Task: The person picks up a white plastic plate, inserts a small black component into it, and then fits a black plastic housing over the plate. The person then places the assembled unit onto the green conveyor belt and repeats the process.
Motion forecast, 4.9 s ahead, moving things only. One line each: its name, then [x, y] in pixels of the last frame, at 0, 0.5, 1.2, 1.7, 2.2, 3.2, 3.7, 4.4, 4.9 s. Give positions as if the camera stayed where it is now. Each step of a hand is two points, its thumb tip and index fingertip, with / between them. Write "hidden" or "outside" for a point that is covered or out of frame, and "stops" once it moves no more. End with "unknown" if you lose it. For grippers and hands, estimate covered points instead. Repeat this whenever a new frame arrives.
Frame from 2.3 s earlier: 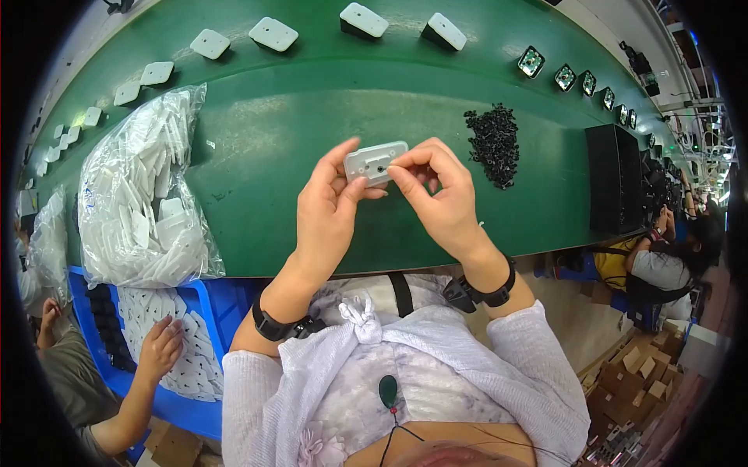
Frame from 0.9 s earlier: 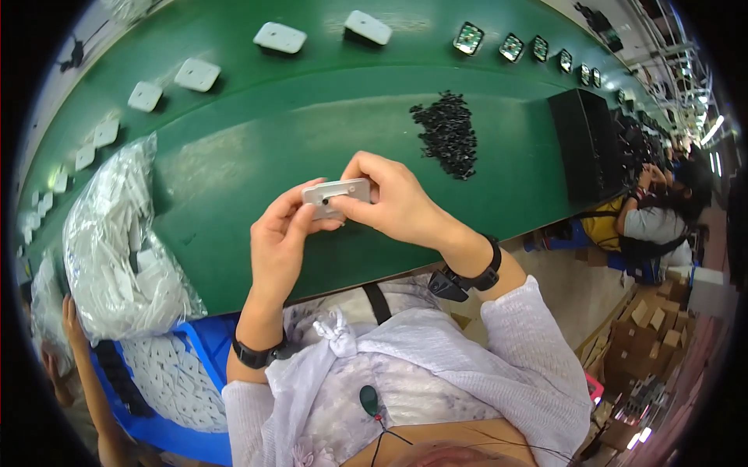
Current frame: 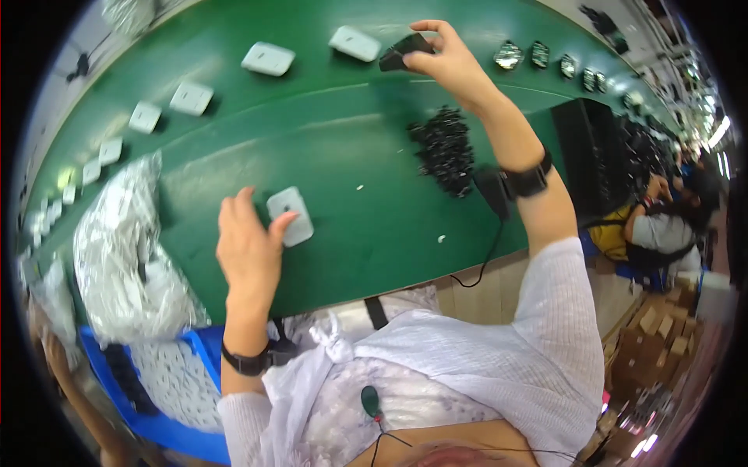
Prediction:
white plastic plate: [290, 216] [302, 214] [304, 219] [307, 223] [317, 184] [412, 33] [352, 40] stops
white plastic plate: hidden hidden hidden hidden hidden hidden [187, 226] [332, 217] [337, 201]
black plastic housing: [406, 53] [328, 167] [276, 231] [282, 221] [281, 187] [319, 101] [341, 60] stops
small black component: [286, 209] [306, 211] hidden hidden hidden hidden hidden hidden hidden
left hand: [278, 210]/[252, 188] [286, 232]/[288, 189] [270, 245]/[282, 208] [290, 225]/[275, 195] [303, 228]/[294, 205] [141, 268]/[116, 271] [184, 234]/[178, 222] [318, 216]/[319, 190] [327, 205]/[331, 192]
right hand: [406, 58]/[413, 33] [363, 171]/[349, 141] [327, 219]/[295, 203] [314, 206]/[299, 175] [324, 171]/[316, 123] [409, 21]/[407, 15] [439, 111]/[438, 104] [401, 139]/[403, 134] [357, 182]/[350, 177]

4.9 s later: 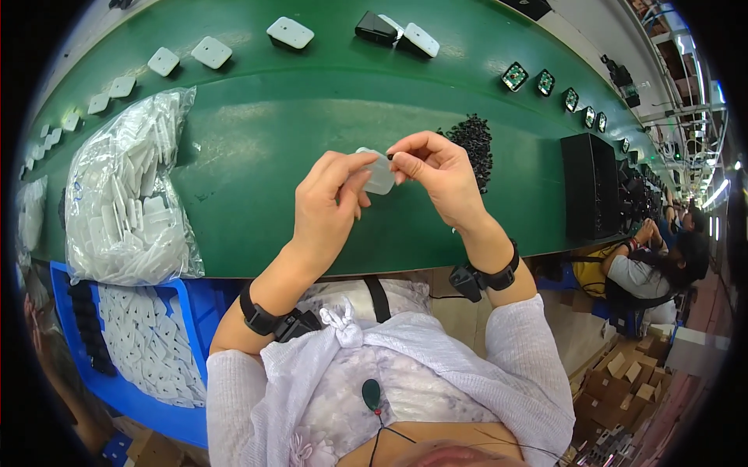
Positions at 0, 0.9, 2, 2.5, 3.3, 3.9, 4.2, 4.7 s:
white plastic plate: [374, 170] [361, 176] [372, 184] [306, 176] [328, 171] [343, 158] [351, 150] [367, 136]
black plastic housing: [514, 76] [514, 76] [514, 76] [514, 76] [390, 139] [312, 175] [310, 171] [352, 114]
small black component: [389, 155] [368, 170] hidden [297, 170] [334, 171] [350, 156] [359, 149] [375, 135]
left hand: [363, 173]/[371, 161] [355, 179]/[358, 170] [358, 189]/[362, 192] [285, 150]/[290, 151] [306, 193]/[313, 148] [291, 198]/[311, 165] [303, 202]/[314, 165] [361, 153]/[357, 142]
right hand: [399, 156]/[392, 151] [382, 174]/[387, 168] [371, 193]/[383, 179] [493, 49]/[518, 48] [396, 164]/[391, 134] [349, 183]/[324, 161] [351, 181]/[326, 160] [379, 135]/[372, 109]

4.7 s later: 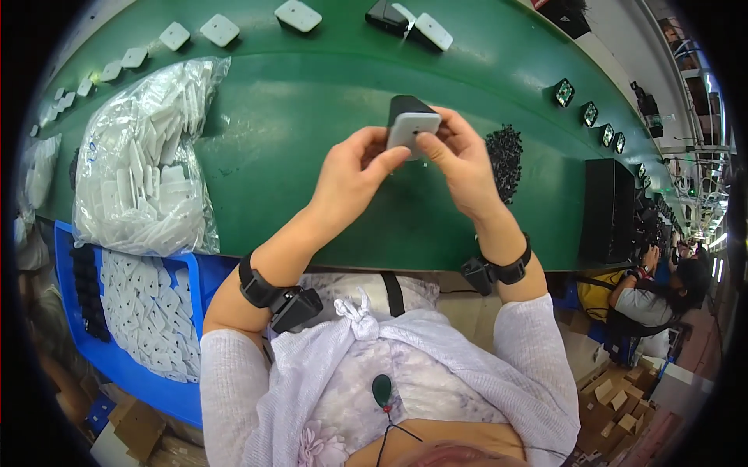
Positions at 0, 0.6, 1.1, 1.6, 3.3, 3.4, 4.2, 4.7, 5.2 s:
white plastic plate: [413, 133] [506, 75] [495, 65] stops
white plastic plate: [403, 14] [403, 14] [390, 15] [338, 95] [374, 140] [375, 140] hidden hidden [379, 124]
black plastic housing: [404, 110] [491, 80] [485, 73] [472, 59] stops
black plastic housing: [386, 16] [387, 27] [369, 27] [264, 109] [431, 76] [431, 82] [367, 142] [383, 124] [375, 94]
left hand: [400, 149]/[395, 137] [376, 30]/outside [360, 41]/[364, 17] [269, 134]/[251, 98] [362, 128]/[383, 107] [367, 131]/[390, 115] [318, 150]/[358, 122] [360, 141]/[358, 109] [364, 137]/[375, 135]
right hand: [421, 134]/[416, 107] [509, 67]/[509, 65] [378, 21]/[395, 6] [350, 109]/[325, 73] [439, 85]/[443, 62] [441, 89]/[444, 66] [379, 156]/[371, 130] [399, 111]/[394, 93] [374, 119]/[380, 82]

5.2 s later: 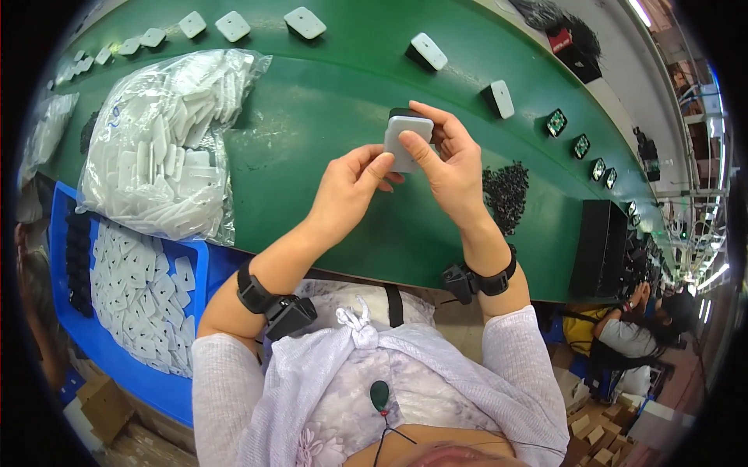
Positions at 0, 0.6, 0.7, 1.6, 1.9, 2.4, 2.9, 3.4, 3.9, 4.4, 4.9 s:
white plastic plate: [407, 142] [354, 39] [356, 35] [324, 27] stops
white plastic plate: hidden hidden hidden hidden [238, 128] [286, 142] [409, 174] [416, 182] [413, 194] [407, 169] [370, 189]
black plastic housing: [404, 114] [349, 49] [350, 46] [332, 38] [332, 38] [332, 38] [332, 38] [332, 38] [332, 38] hidden hidden
small black component: hidden hidden hidden hidden hidden hidden hidden [449, 176] [416, 180] [406, 177] [397, 189]
left hand: [391, 153]/[398, 152] [205, 125]/[199, 115] [167, 144]/[159, 141] [169, 155]/[163, 136] [229, 151]/[234, 126] [276, 140]/[290, 105] [397, 164]/[404, 141] [406, 180]/[418, 166] [401, 185]/[407, 179] [392, 182]/[396, 168] [361, 209]/[356, 203]
right hand: [404, 137]/[412, 105] [348, 32]/[350, 22] [347, 31]/[350, 24] [540, 105]/[533, 89] [497, 169]/[503, 156] [482, 179]/[489, 177] [485, 171]/[487, 172] [459, 178]/[450, 166] [424, 192]/[431, 177] [418, 186]/[428, 182] [369, 199]/[380, 199]

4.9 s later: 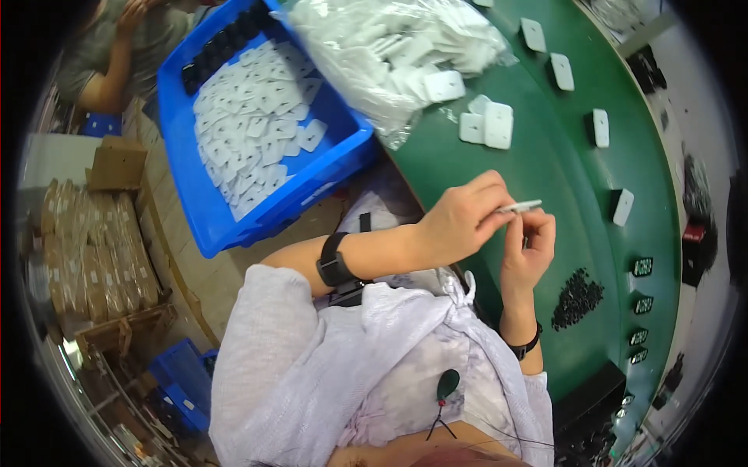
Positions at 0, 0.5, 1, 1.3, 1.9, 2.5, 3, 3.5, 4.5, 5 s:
white plastic plate: [519, 207] [485, 255] [507, 239] [520, 189] [539, 202] hidden hidden [540, 209] [622, 216] [622, 206]
black plastic housing: [643, 266] [643, 266] [643, 266] [643, 266] [569, 235] [537, 201] [531, 205] [541, 205] [592, 204] [611, 204]
small black component: [530, 224] [516, 226] [504, 228] [519, 184] [536, 208] hidden hidden hidden hidden hidden
left hand: [505, 213]/[507, 207] [475, 254]/[475, 252] [497, 209]/[500, 211] [527, 168]/[529, 170] [511, 202]/[542, 186] [503, 182]/[538, 180] [501, 200]/[530, 189] [520, 202]/[537, 184] [459, 103]/[491, 102] [483, 110]/[497, 107]
right hand: [510, 212]/[517, 219] [486, 254]/[494, 259] [508, 264]/[516, 255] [645, 252]/[645, 264] [556, 253]/[578, 234] [534, 229]/[544, 198] [535, 228]/[541, 198] [547, 215]/[560, 195] [621, 214]/[624, 207] [628, 249]/[632, 246]

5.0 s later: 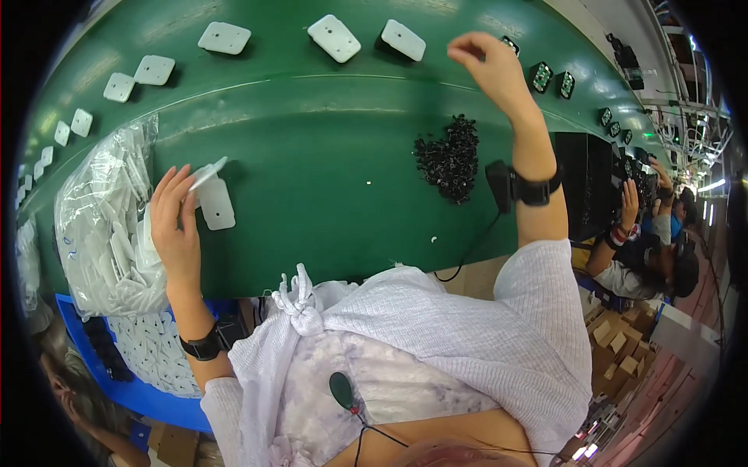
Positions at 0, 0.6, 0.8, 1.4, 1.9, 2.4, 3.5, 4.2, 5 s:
white plastic plate: [207, 175] [280, 175] [300, 182] [318, 193] [328, 190] [308, 162] [317, 186] [351, 168] [335, 151]
black plastic housing: [510, 48] [510, 48] [510, 48] [510, 48] [510, 48] [510, 48] [510, 48] [510, 48] [413, 103]
small black component: hidden hidden hidden hidden [429, 140] [306, 171] hidden [339, 164] [339, 151]
left hand: [189, 190]/[191, 171] [258, 184]/[264, 177] [277, 187]/[285, 181] [298, 189]/[303, 170] [315, 190]/[320, 171] [302, 180]/[297, 155] [307, 196]/[305, 194] [316, 155]/[328, 145] [314, 169]/[328, 129]
right hand: [453, 53]/[455, 45] [459, 115]/[467, 114] [459, 120]/[462, 115] [449, 142]/[455, 135] [432, 137]/[432, 139] [320, 171]/[328, 170] [320, 193]/[338, 167] [358, 180]/[371, 152] [417, 113]/[420, 83]

